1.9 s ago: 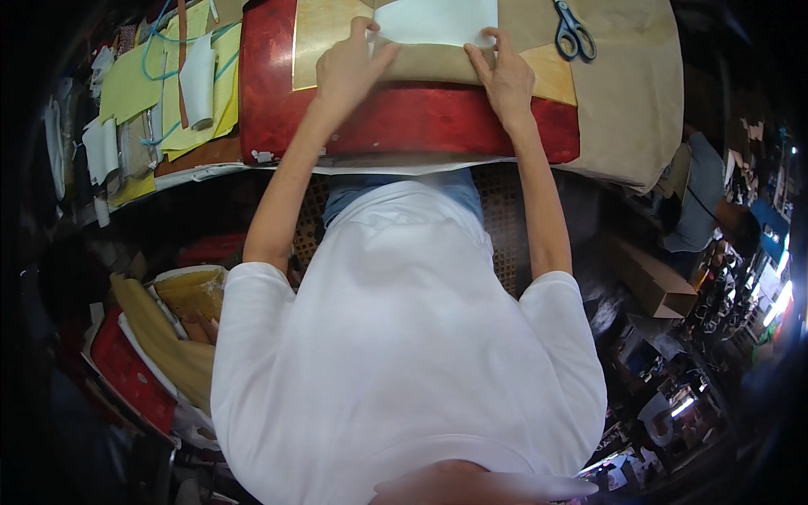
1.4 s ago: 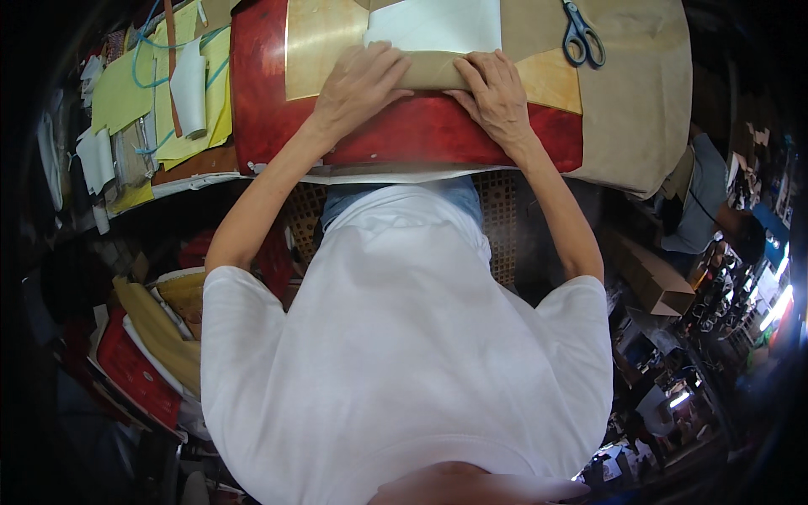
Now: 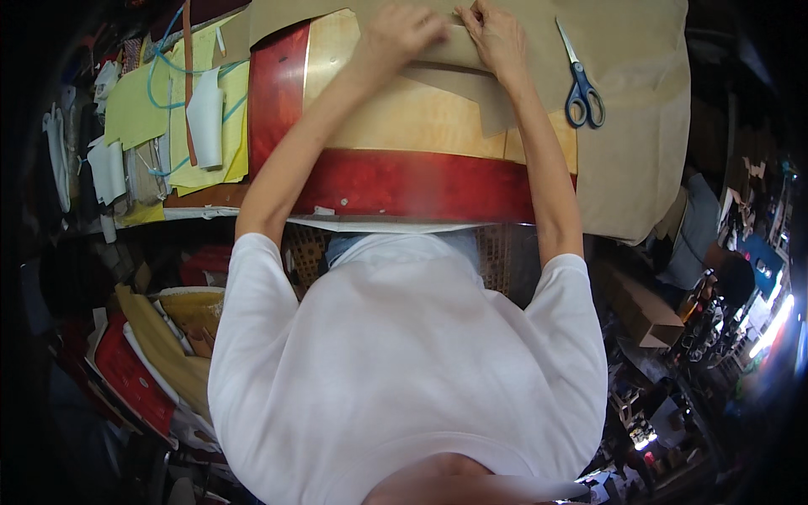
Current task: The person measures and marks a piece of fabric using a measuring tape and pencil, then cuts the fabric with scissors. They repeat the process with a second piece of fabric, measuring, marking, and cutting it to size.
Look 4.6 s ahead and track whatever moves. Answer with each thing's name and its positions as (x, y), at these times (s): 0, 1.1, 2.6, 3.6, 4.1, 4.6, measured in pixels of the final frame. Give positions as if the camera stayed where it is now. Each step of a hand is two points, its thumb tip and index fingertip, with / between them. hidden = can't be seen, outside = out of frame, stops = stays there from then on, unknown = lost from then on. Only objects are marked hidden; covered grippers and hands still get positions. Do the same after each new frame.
tan fabric piece rolled with white paper: (452, 48) (403, 71) (473, 108) (416, 131) (408, 131) (405, 161)
long light blue ribbon: (151, 86) (151, 86) (170, 169) (260, 187) (258, 166) (424, 113)
left hand: (443, 43)/(447, 23) (320, 55)/(323, 49) (383, 35)/(380, 30) (433, 136)/(424, 113) (403, 124)/(382, 107) (411, 113)/(399, 102)
right hand: (465, 10)/(479, 16) (415, 65)/(405, 53) (493, 119)/(449, 91) (486, 144)/(479, 136) (403, 119)/(397, 114) (407, 111)/(404, 104)

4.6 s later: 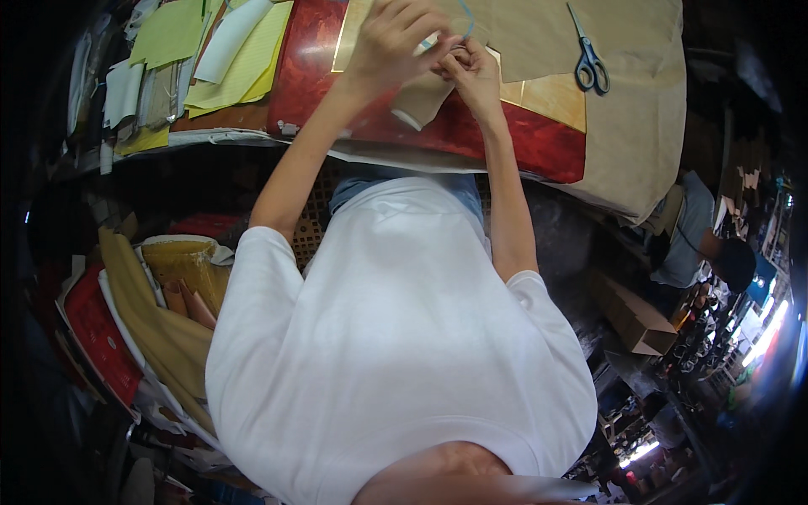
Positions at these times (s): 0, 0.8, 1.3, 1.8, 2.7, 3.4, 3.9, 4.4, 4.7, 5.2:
tan fabric piece rolled with white paper: (432, 86) (443, 80) (439, 83) (452, 101) (458, 104) (459, 103) (458, 101) (450, 100) stops
long light blue ribbon: (467, 18) (354, 54) (364, 64) (430, 18) (367, 33) (367, 32) (353, 43) (336, 40) (316, 47) (332, 24)
blue-handled scissors: (587, 53) (587, 53) (587, 53) (587, 53) (587, 53) (587, 53) (587, 53) (586, 53) (589, 57) (518, 113)
left hand: (448, 34)/(441, 19) (429, 73)/(428, 67) (424, 62)/(419, 59) (433, 97)/(439, 85) (458, 87)/(459, 77) (454, 93)/(451, 96) (434, 88)/(443, 80) (446, 61)/(450, 52) (452, 61)/(454, 57) (455, 54)/(455, 44)
right hand: (438, 48)/(434, 45) (441, 74)/(445, 66) (444, 104)/(442, 97) (451, 84)/(453, 83) (463, 98)/(472, 91) (463, 108)/(464, 100) (458, 110)/(465, 105) (576, 71)/(593, 64) (585, 76)/(597, 73) (532, 154)/(544, 126)

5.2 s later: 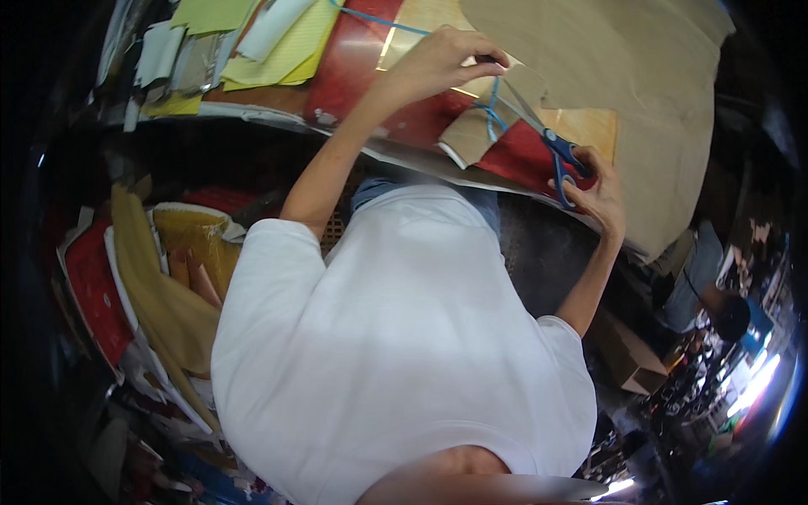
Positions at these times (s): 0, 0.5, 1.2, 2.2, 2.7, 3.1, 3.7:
tan fabric piece rolled with white paper: (490, 119) (490, 119) (487, 118) (504, 31) (504, 31) hidden hidden
long light blue ribbon: (389, 23) (392, 25) (314, 87) stops
blue-handled scissors: (550, 139) (540, 145) (583, 88) stops
green pencil: hidden hidden hidden (501, 56) (518, 100) (541, 123) (557, 150)
yellow lined paper sheet: (212, 13) (212, 13) (212, 13) (212, 13) outside (463, 64) (505, 94)
left hand: (501, 73)/(502, 63) (500, 73)/(504, 64) outside (295, 5)/outside (224, 15)/(212, 14) (484, 125)/(478, 111) (475, 118)/(484, 91)
right hand: (558, 181)/(573, 155) (565, 185)/(571, 166) (515, 128)/(502, 85) (474, 41)/(463, 37) (506, 76)/(496, 72) (506, 95)/(533, 93) (545, 112)/(550, 102)

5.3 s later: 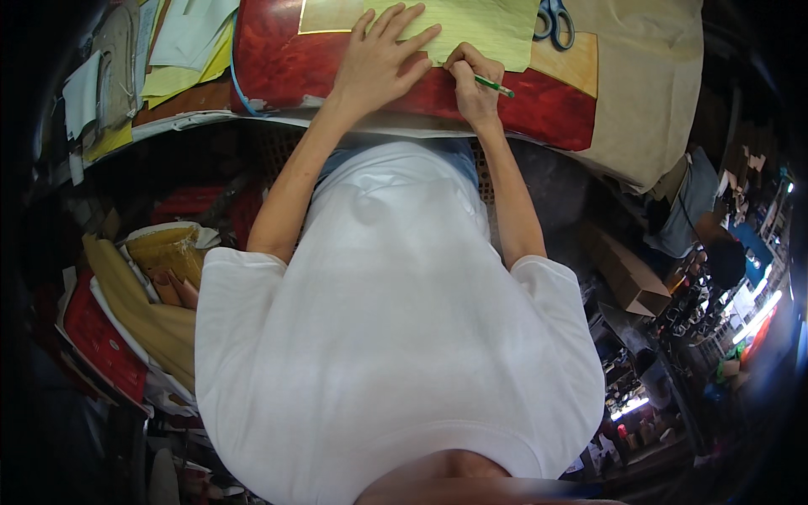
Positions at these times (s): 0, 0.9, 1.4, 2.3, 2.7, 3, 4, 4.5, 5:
green pencil: (485, 82) (487, 82) (489, 81) (503, 81) (501, 81) (500, 82) (500, 83) (503, 84) (513, 85)
right hand: (456, 62)/(451, 68) (459, 59)/(454, 65) (461, 59)/(456, 65) (476, 60)/(469, 65) (474, 60)/(467, 65) (477, 59)/(469, 65) (481, 60)/(472, 66) (483, 60)/(473, 67) (490, 61)/(480, 67)

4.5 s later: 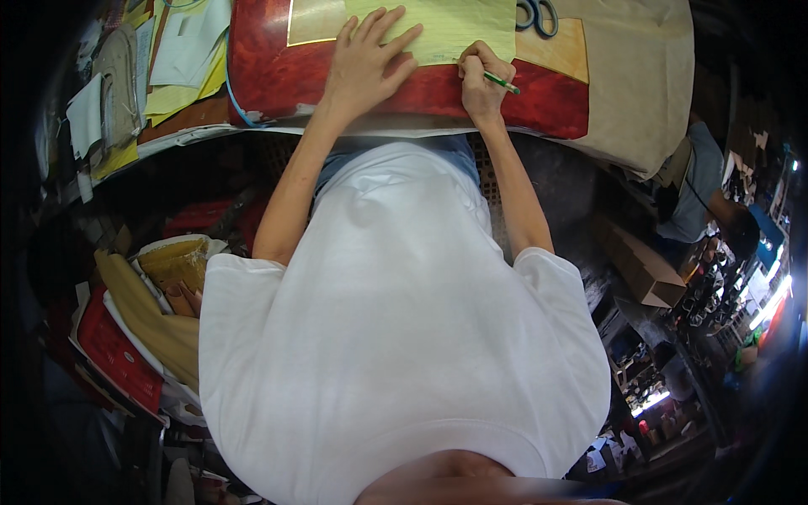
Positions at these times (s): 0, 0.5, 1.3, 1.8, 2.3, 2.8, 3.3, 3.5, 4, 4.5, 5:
blue-handled scissors: (534, 10) (534, 10) (534, 10) (534, 1) (556, 64) (486, 165) (448, 117) (451, 110) (463, 126) (453, 115) (453, 113)
green pencil: (491, 77) (502, 77) (516, 87) (543, 29) (534, 109) (518, 209) (473, 165) (475, 164) (504, 170) (497, 147) (504, 151)
yellow lined paper sheet: hidden hidden (445, 24) (421, 56) (428, 53) outside outside outside (451, 6) (472, 37) (474, 40)
right hand: (469, 56)/(460, 63) (476, 55)/(467, 62) (499, 51)/(492, 54) (522, 15)/(544, 16) (531, 76)/(533, 72) (473, 250)/(492, 173) (421, 151)/(451, 148) (420, 144)/(456, 143) (463, 165)/(469, 147) (450, 164)/(470, 137) (446, 158)/(477, 138)

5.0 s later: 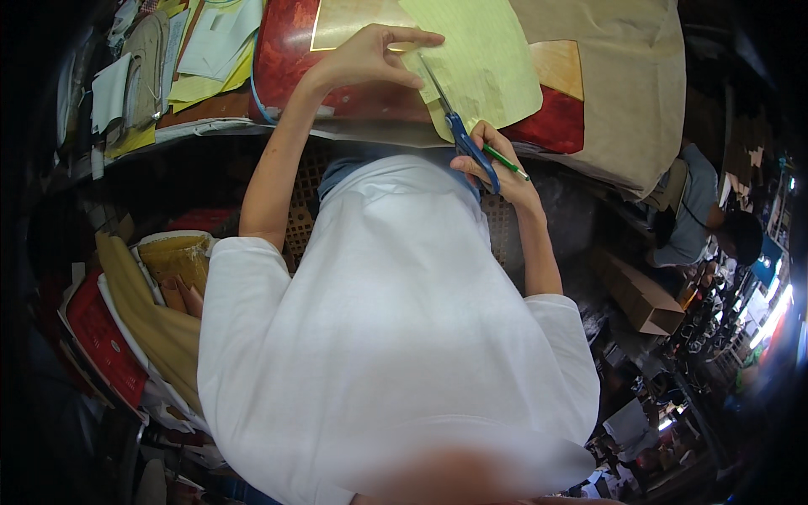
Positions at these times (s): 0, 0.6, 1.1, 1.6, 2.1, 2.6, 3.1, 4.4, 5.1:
tan fabric piece rolled with white paper: outside outside outside outside outside outside outside outside (100, 100)
blue-handled scissors: (456, 124) (466, 139) (593, 113) (383, 54) (376, 59) stops
green pencil: (502, 159) (518, 171) (615, 170) (424, 84) (453, 40) outside outside outside (382, 64)
yellow lined paper sheet: (477, 58) (485, 66) (546, 77) (351, 58) (332, 52) stops
small yellow paper label: (420, 76) (456, 96) (481, 111) (299, 97) (404, 4) outside outside outside hidden
left hand: (417, 82)/(437, 44) (423, 92)/(447, 52) (471, 112)/(506, 88) (288, 92)/(307, 65) (388, 24)/outside outside outside (418, 2)/outside (113, 88)/(91, 98)
right hand: (448, 163)/(478, 148) (467, 183)/(498, 159) (572, 135)/(603, 147) (399, 93)/(421, 69) (400, 27)/(429, 22) outside outside outside (361, 57)/(364, 38)

